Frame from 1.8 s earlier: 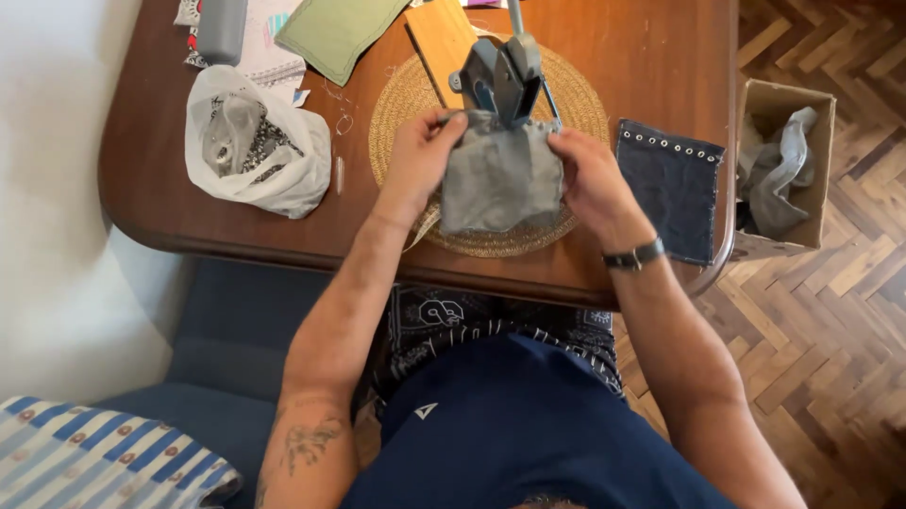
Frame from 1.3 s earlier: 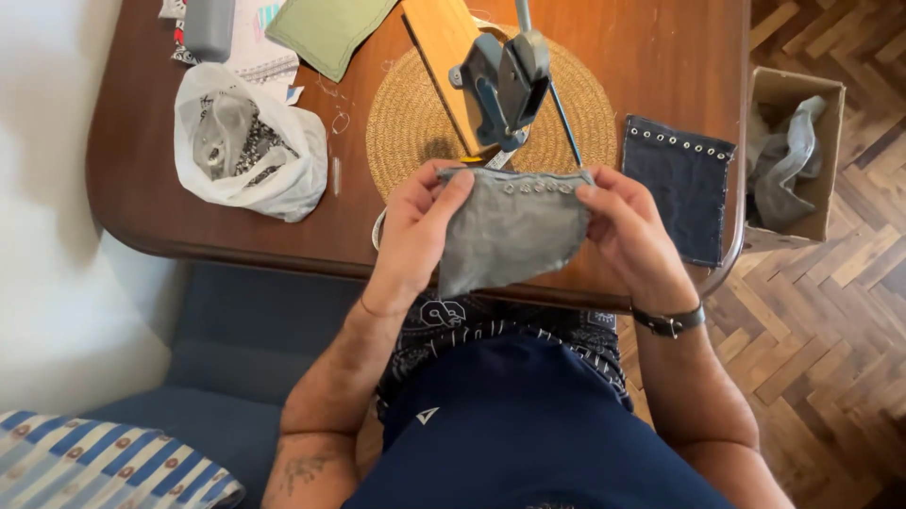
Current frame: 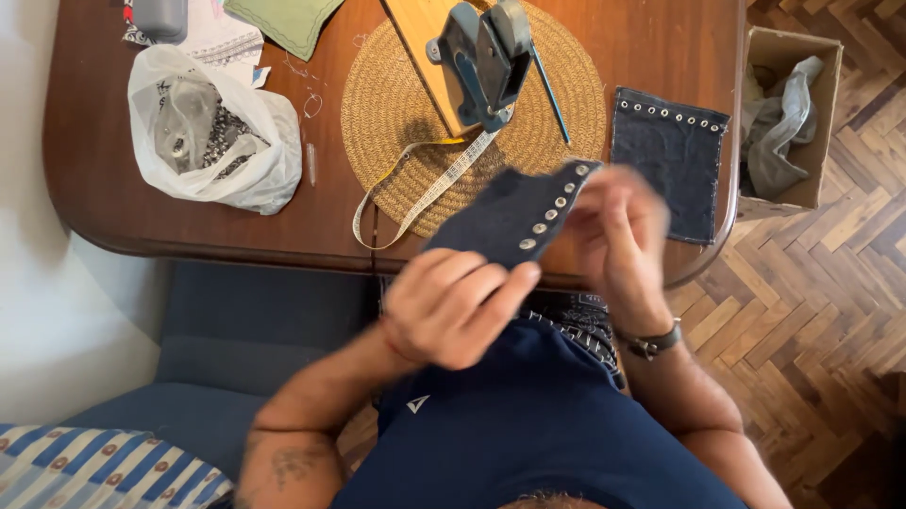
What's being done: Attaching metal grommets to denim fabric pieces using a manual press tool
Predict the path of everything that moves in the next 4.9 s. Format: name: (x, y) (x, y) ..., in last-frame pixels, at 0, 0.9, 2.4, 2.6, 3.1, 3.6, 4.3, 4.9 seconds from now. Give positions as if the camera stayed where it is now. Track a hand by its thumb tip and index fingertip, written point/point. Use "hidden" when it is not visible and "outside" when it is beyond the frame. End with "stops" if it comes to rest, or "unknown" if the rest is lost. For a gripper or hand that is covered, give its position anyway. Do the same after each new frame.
dark denim piece with grommets and pale reverse side: (512, 219) (555, 253) (493, 244) (496, 251) (496, 265) (519, 233) (522, 192) (517, 189)
green-handled seam ripper: hidden (566, 179) (561, 178) (574, 174) (528, 223) (595, 166) (516, 234) (502, 244)
left hand: (525, 277)/(533, 273) (517, 210)/(511, 219) (487, 200)/(478, 187) (498, 211)/(485, 197) (473, 241)/(471, 216) (491, 214)/(496, 208) (471, 240)/(470, 229) (468, 241)/(467, 231)
right hand: (621, 190)/(583, 201) (607, 219)/(602, 215) (559, 183)/(567, 172) (569, 181)/(574, 177) (514, 220)/(520, 213) (583, 170)/(598, 168) (502, 235)/(512, 229) (496, 242)/(504, 239)

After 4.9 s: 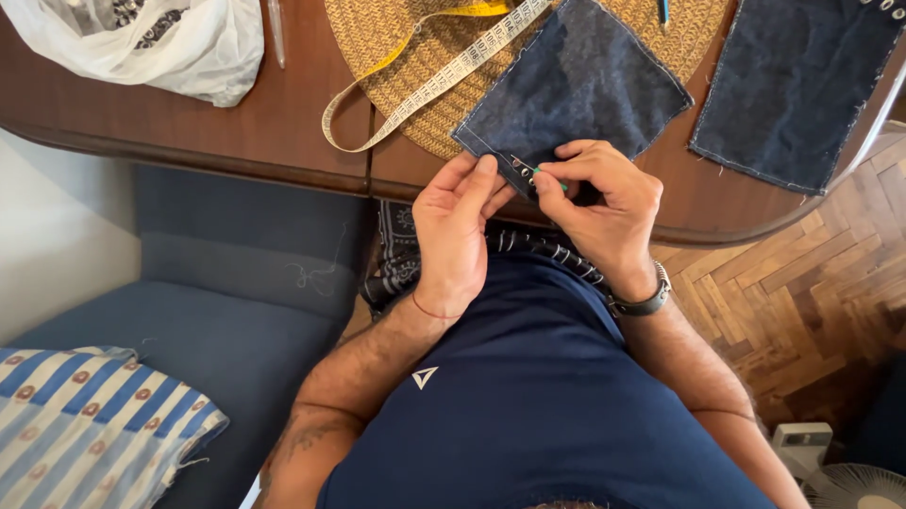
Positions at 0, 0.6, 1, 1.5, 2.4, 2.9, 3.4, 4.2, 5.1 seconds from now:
green-handled seam ripper: (541, 174) (536, 163) (534, 163) (531, 161) (543, 161) (538, 154) (522, 166) (513, 161) (504, 157)
left hand: (494, 162)/(494, 145) (509, 166)/(496, 143) (516, 165)/(494, 143) (521, 166)/(498, 146) (503, 163)/(483, 143) (496, 157)/(498, 152) (475, 154)/(485, 147) stops
right hand: (533, 171)/(545, 168) (539, 164)/(546, 162) (539, 163)/(546, 166) (533, 163)/(542, 164) (550, 159)/(556, 167) (545, 154)/(551, 165) (524, 166)/(535, 175) (519, 162)/(521, 165) (505, 159)/(511, 158)

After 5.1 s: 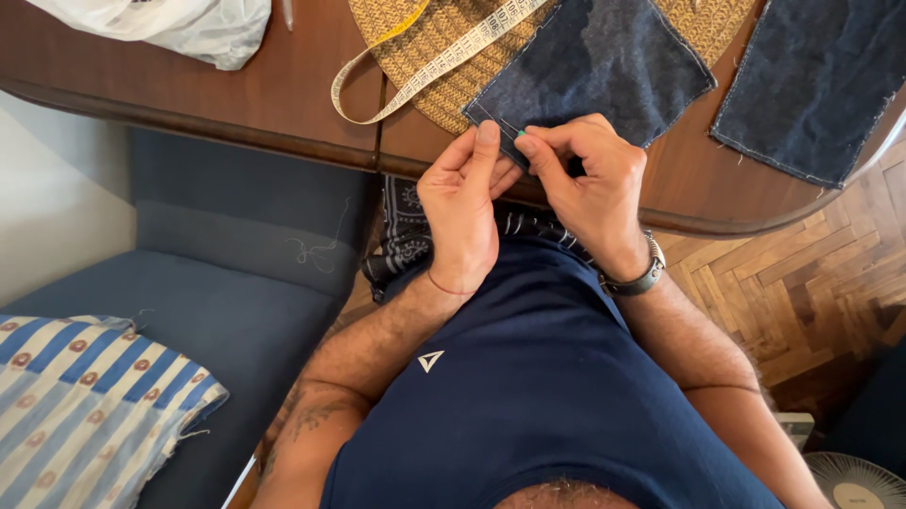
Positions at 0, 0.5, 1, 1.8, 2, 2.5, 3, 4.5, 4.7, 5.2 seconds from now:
left hand: (488, 133)/(498, 126) (488, 129)/(496, 128) (483, 134)/(487, 130) (479, 131)/(483, 124) (484, 132)/(486, 120) (487, 133)/(489, 123) (505, 136)/(484, 110) (479, 129)/(486, 121) stops
right hand: (523, 134)/(529, 134) (535, 133)/(548, 144) (523, 141)/(536, 152) (524, 140)/(534, 148) stops

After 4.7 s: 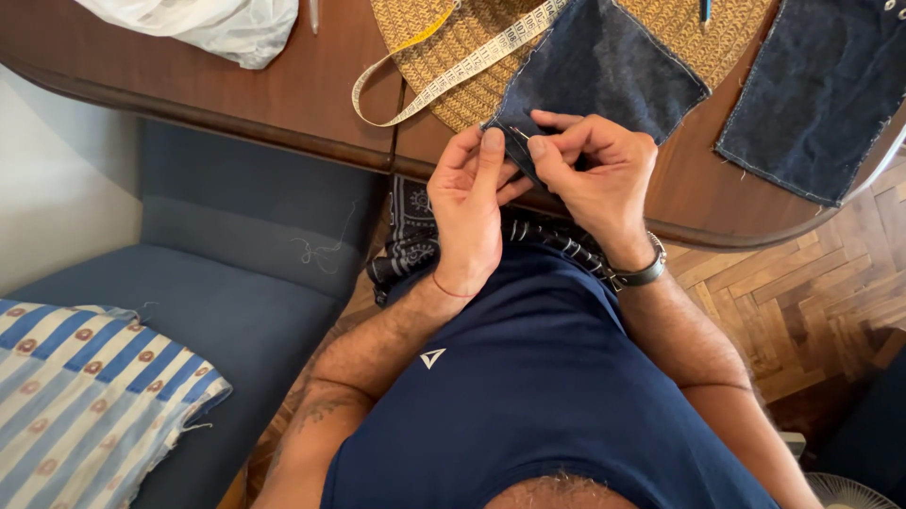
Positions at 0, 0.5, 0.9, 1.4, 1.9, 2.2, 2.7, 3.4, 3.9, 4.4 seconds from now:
dark denim piece with grommets and pale reverse side: (599, 78) (598, 76) (596, 76) (597, 77) (596, 78) (579, 96) (577, 163) (569, 180) (587, 176) (604, 166)
green-handled seam ripper: (527, 137) (526, 135) (518, 133) (518, 130) (520, 129) (579, 96) (696, 45) (682, 31) stops
left hand: (491, 138)/(500, 129) (490, 137)/(499, 128) (492, 139)/(496, 128) (505, 141)/(513, 136) (506, 139)/(515, 137) (499, 139)/(504, 138) (534, 140)/(544, 116) outside outside outside
right hand: (530, 137)/(546, 153) (533, 135)/(546, 151) (527, 136)/(539, 148) (531, 129)/(535, 145) (533, 126)/(537, 143) (605, 95)/(611, 107) (695, 86)/(705, 31) (622, 116)/(618, 104) (651, 112)/(642, 113) (709, 110)/(682, 103)

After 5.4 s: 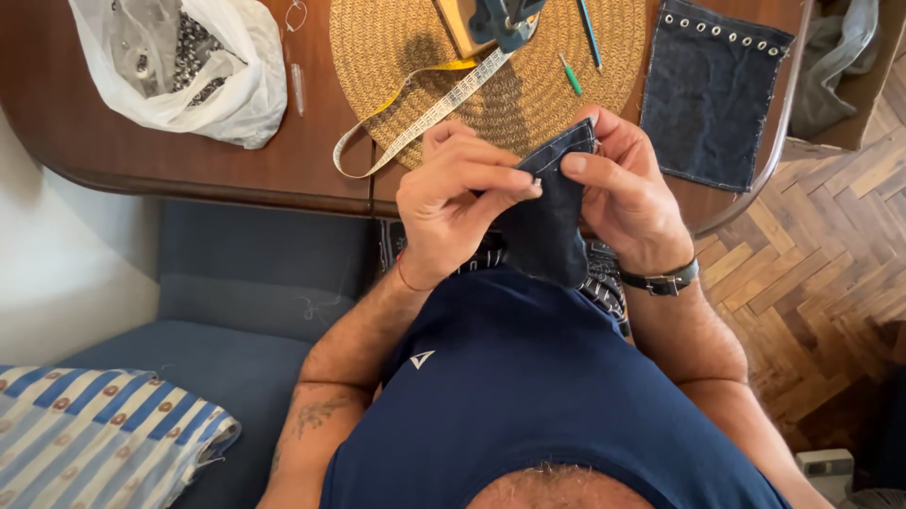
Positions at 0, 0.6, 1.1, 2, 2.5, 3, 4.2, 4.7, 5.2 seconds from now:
dark denim piece with grommets and pale reverse side: (545, 209) (529, 205) (508, 228) (537, 278) (526, 267) (516, 269) (538, 308) (538, 308) (524, 289)
small metal grommet: (537, 184) hidden hidden hidden hidden (538, 286) (546, 317) (546, 315) (537, 300)
left hand: (539, 192)/(528, 177) (521, 183)/(515, 176) (512, 267)/(522, 261) (502, 288)/(527, 285) (520, 277)/(525, 273) (522, 291)/(529, 291) (523, 338)/(540, 330) (530, 338)/(541, 331) (523, 313)/(533, 320)
right hand: (556, 156)/(568, 141) (545, 167)/(577, 158) (589, 295)/(581, 267) (557, 299)/(541, 273) (597, 289)/(553, 263) (587, 291)/(557, 277) (565, 324)/(566, 324) (578, 319)/(558, 310) (592, 307)/(549, 289)

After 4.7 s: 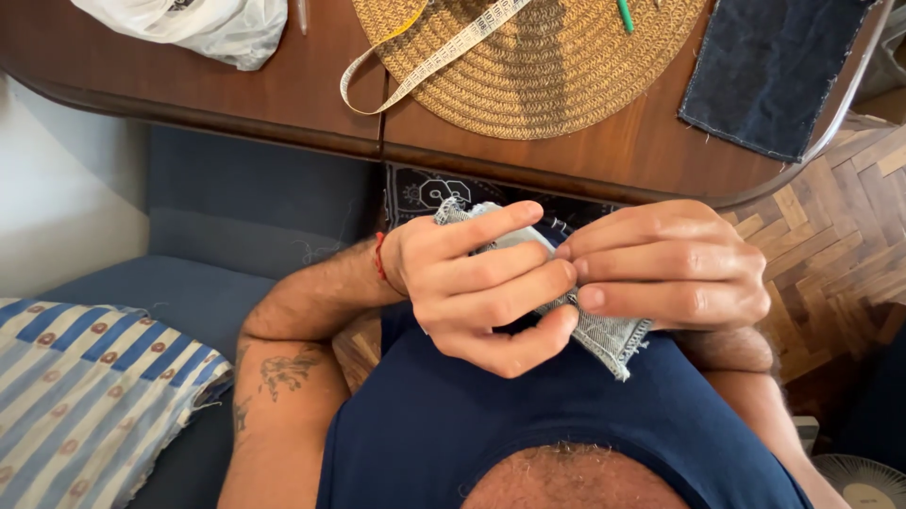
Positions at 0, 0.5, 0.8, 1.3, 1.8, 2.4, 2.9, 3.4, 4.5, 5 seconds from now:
dark denim piece with grommets and pale reverse side: (563, 290) (550, 267) (525, 230) (521, 225) (505, 197) (495, 185) (518, 148) (522, 167) (522, 172) (524, 181)
green-handled seam ripper: (624, 14) (624, 14) (624, 14) (624, 14) (624, 14) outside (653, 239) (635, 242) (626, 257) (623, 263)
small metal grommet: (572, 298) (564, 281) (549, 262) (547, 269) hidden hidden hidden hidden hidden hidden
left hand: (551, 323)/(565, 317) (545, 293)/(556, 302) (559, 266)/(565, 286) (549, 272)/(556, 294) (541, 257)/(551, 271) (533, 244)/(546, 254) (545, 177)/(557, 208) (551, 200)/(565, 225) (562, 207)/(558, 230) (556, 218)/(560, 235)
right hand: (611, 307)/(586, 294) (635, 299)/(579, 270) (595, 296)/(570, 263) outside/(688, 16) outside (633, 4)/outside (631, 168)/(613, 164) (611, 175)/(605, 176) (618, 188)/(603, 201) (620, 201)/(603, 213)

